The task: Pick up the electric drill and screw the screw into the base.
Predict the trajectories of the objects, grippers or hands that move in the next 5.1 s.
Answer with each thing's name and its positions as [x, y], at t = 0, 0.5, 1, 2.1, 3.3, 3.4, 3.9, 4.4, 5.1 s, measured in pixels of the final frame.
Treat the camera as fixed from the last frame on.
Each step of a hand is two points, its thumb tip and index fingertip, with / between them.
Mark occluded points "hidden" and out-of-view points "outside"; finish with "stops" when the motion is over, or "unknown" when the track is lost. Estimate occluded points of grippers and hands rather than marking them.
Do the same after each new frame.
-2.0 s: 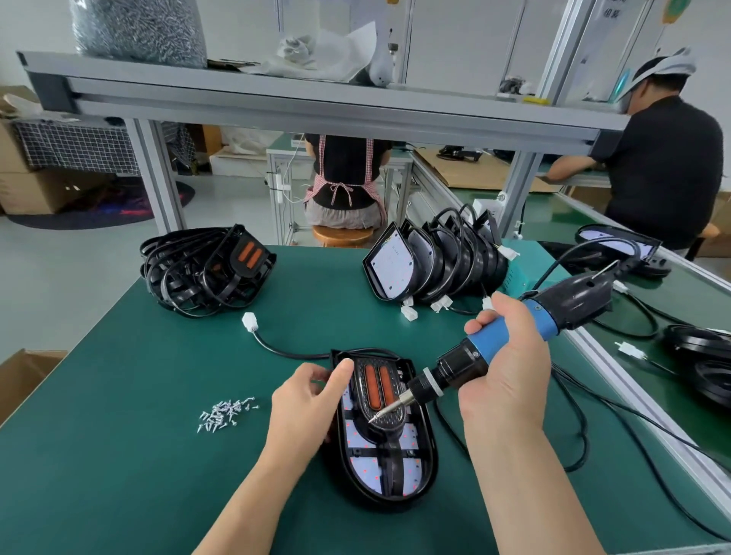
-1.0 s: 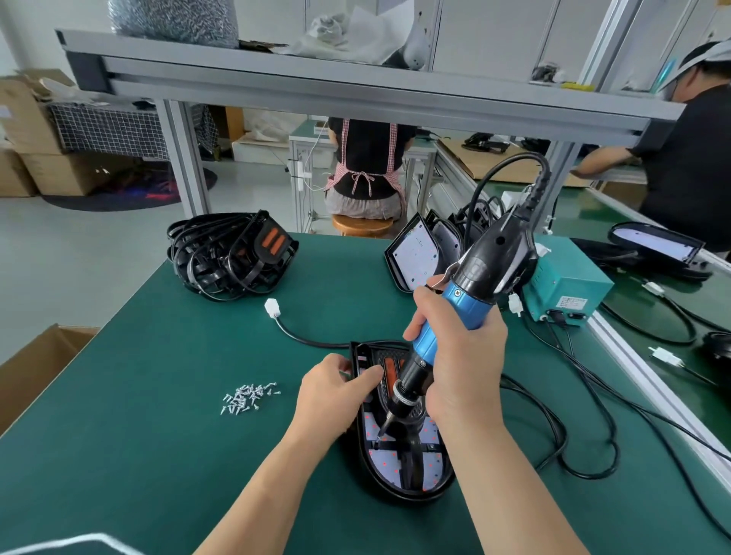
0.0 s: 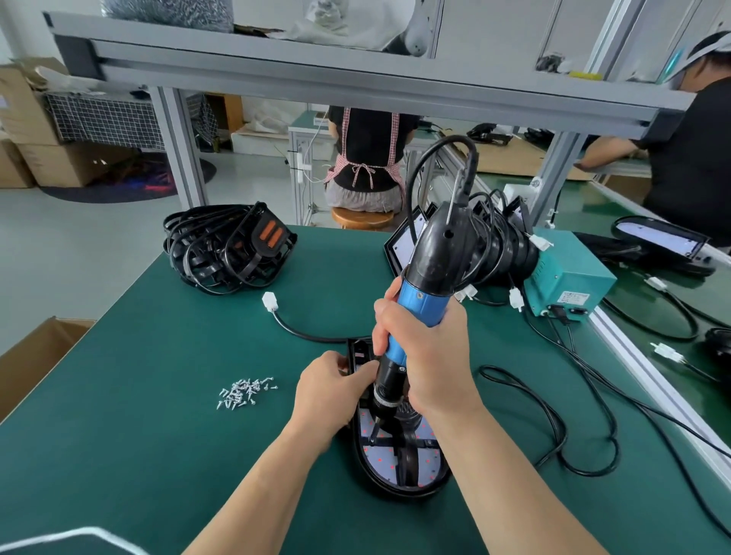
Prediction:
blue and black electric screwdriver: [418, 311] [489, 304] [519, 347] [507, 357] [516, 345] [516, 345] [521, 342] [522, 340] [516, 326]
small silver screw: hidden hidden hidden hidden [377, 405] [381, 403] [399, 385] [401, 384] [383, 372]
left hand: [376, 358]/[350, 378] [367, 347]/[354, 370] [262, 400]/[268, 393] [250, 394]/[251, 397] [369, 407]/[380, 399] [372, 410]/[383, 401] [387, 386]/[408, 389] [392, 390]/[416, 369] [386, 385]/[396, 346]
right hand: [377, 308]/[392, 310] [452, 277]/[465, 274] [516, 297]/[527, 305] [500, 308]/[512, 312] [512, 299]/[525, 312] [513, 297]/[527, 309] [523, 298]/[534, 312] [518, 297]/[531, 310] [516, 285]/[527, 298]

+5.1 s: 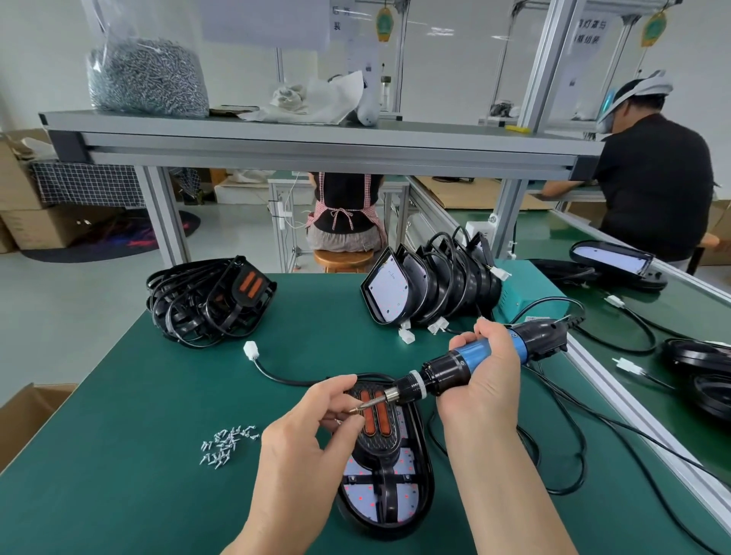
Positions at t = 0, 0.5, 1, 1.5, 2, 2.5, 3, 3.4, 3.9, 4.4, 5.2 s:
blue and black electric screwdriver: [473, 356] [453, 309] [395, 301] [371, 294] [353, 298] [347, 298] [366, 294] [440, 305] [473, 374] [465, 369] [460, 370]
small silver screw: [353, 411] [358, 379] [342, 391] [337, 391] [336, 394] hidden hidden hidden hidden hidden hidden
left hand: [358, 423]/[362, 384] [364, 407]/[336, 389] [364, 407]/[351, 392] [362, 408]/[351, 392] [362, 405]/[351, 395] [362, 408]/[352, 391] [365, 406]/[351, 388] [361, 408]/[350, 388] [365, 407]/[350, 386] [366, 407]/[352, 386] [291, 385]/[306, 373]
right hand: [469, 318]/[479, 329] [449, 274]/[461, 278] [384, 278]/[397, 278] [356, 280]/[368, 279] [337, 285]/[347, 280] [330, 295]/[337, 291] [344, 277]/[348, 264] [418, 283]/[432, 281] [455, 334]/[462, 352] [449, 357]/[471, 360] [442, 366]/[469, 345]

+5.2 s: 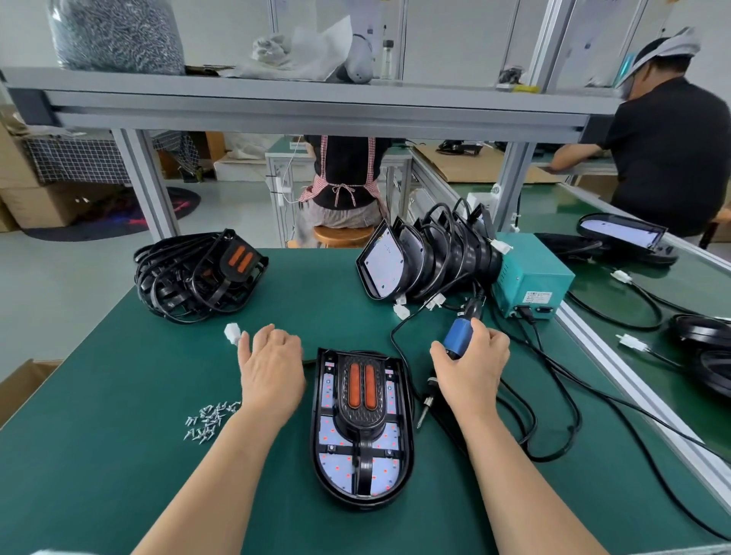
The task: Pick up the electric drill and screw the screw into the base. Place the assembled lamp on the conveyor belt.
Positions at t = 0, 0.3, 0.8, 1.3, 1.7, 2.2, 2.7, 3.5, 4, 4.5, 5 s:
assembled black lamp with orange reflectors: [362, 427] [364, 427] [362, 427] [348, 421] [339, 381] [376, 360] [367, 350] [410, 331] [557, 308] [716, 330] outside
left hand: [282, 361]/[297, 348] [298, 345]/[321, 333] [331, 367]/[332, 353] [318, 372]/[347, 352] [312, 332]/[332, 308] [348, 323]/[351, 280] [348, 312]/[317, 256] [330, 377]/[337, 395] [336, 384]/[345, 391] [338, 390]/[350, 389] [340, 390]/[353, 386]
right hand: [438, 342]/[467, 321] [439, 342]/[470, 322] [438, 341]/[470, 320] [438, 342]/[469, 321] [444, 319]/[473, 305] [389, 341]/[365, 338] [374, 346]/[339, 340] [411, 328]/[401, 307] [556, 311]/[540, 292] [700, 329]/[707, 318] [730, 362]/outside

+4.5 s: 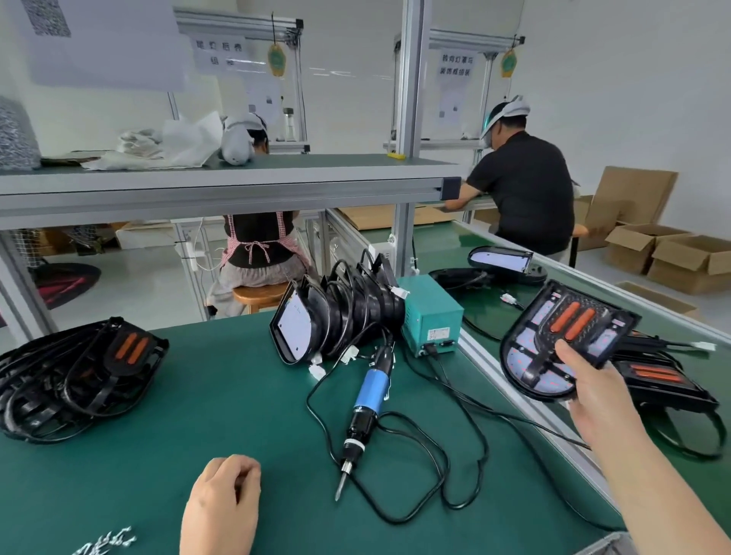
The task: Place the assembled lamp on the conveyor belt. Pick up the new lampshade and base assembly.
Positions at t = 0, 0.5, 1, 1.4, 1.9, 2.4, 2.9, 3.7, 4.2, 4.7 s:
assembled black lamp with orange reflectors: [565, 341] [604, 365] [601, 348] [600, 344] [596, 341] [553, 351] stops
black lampshade frame with orange reflectors: [114, 365] [114, 365] [114, 365] [114, 365] [114, 365] [114, 365] [114, 365] [114, 365] [114, 366] [133, 364]
left hand: [254, 476]/[265, 473] [256, 476]/[268, 469] [265, 481]/[274, 467] [262, 481]/[272, 466] [260, 479]/[271, 473] [257, 477]/[264, 477] [258, 474]/[263, 473] [204, 427]/[199, 417] [86, 387]/[53, 383] [95, 386]/[72, 394]
right hand: [555, 342]/[560, 331] [588, 362]/[613, 379] [585, 346]/[612, 366] [578, 350]/[612, 373] [575, 359]/[580, 411] [457, 349]/[471, 372] [262, 429]/[266, 427] [267, 442]/[262, 448] stops

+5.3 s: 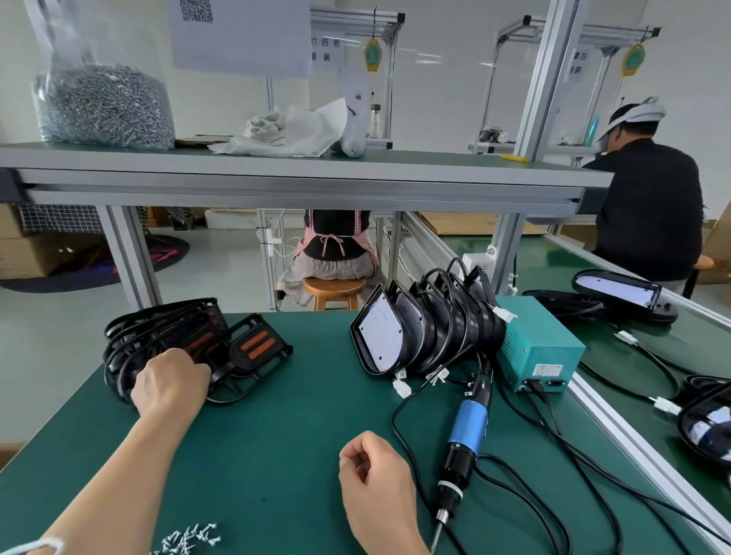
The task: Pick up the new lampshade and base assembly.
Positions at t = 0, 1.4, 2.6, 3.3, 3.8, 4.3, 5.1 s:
black lampshade frame with orange reflectors: [238, 358] [306, 399] [262, 392] [296, 433] [327, 509] [328, 495] [333, 493]
black lamp base with white LED panel and cable: [379, 332] [377, 333] [381, 409] [330, 524] [331, 538] [329, 523] [333, 522]
left hand: [197, 375]/[189, 385] [281, 459]/[274, 436] [262, 458]/[267, 455] [262, 471]/[238, 436] [295, 521]/[287, 550] [292, 470]/[275, 512] [288, 479]/[291, 512]
right hand: [346, 459]/[344, 464] [386, 327]/[417, 295] [417, 427]/[414, 393] [381, 533]/[405, 463] [385, 497]/[389, 544] [394, 467]/[432, 416] [402, 411]/[386, 386]

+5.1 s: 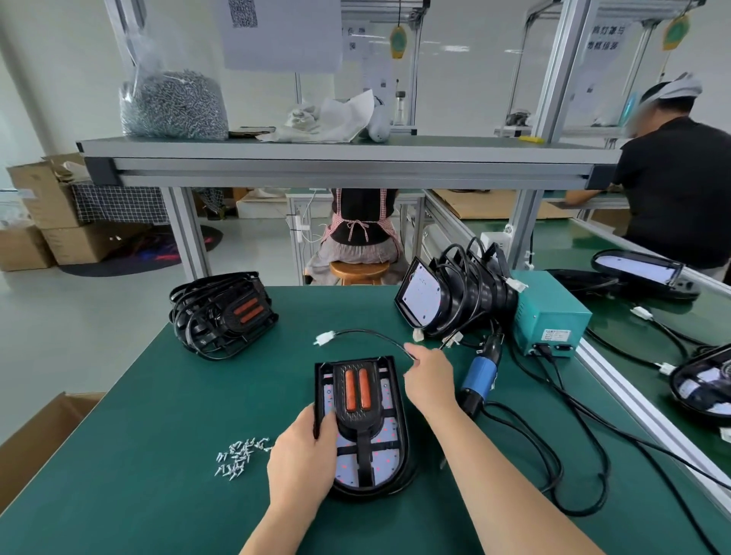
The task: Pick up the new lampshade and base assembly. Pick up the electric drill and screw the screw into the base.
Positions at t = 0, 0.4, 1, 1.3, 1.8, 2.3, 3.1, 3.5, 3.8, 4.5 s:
blue and black electric screwdriver: [477, 385] [477, 385] [477, 385] [477, 385] [477, 385] [476, 380] [505, 389] [507, 369] [496, 360] [487, 365]
black lamp base with white LED panel and cable: [362, 433] [368, 431] [367, 435] [365, 438] [368, 439] [382, 438] stops
left hand: [325, 407]/[328, 431] [327, 402]/[340, 391] [274, 431]/[279, 403] [262, 443]/[269, 432] [253, 427]/[257, 434] [313, 433]/[322, 422] [311, 424]/[319, 417] [367, 405]/[377, 406] [382, 407]/[396, 411] [382, 408]/[397, 407]
right hand: [420, 365]/[407, 345] [408, 367]/[402, 348] [350, 490]/[365, 416] [351, 485]/[364, 416] [354, 482]/[367, 415] [455, 364]/[492, 366] [505, 342]/[504, 356] [506, 332]/[514, 341] [496, 322]/[503, 331] [488, 330]/[496, 338]

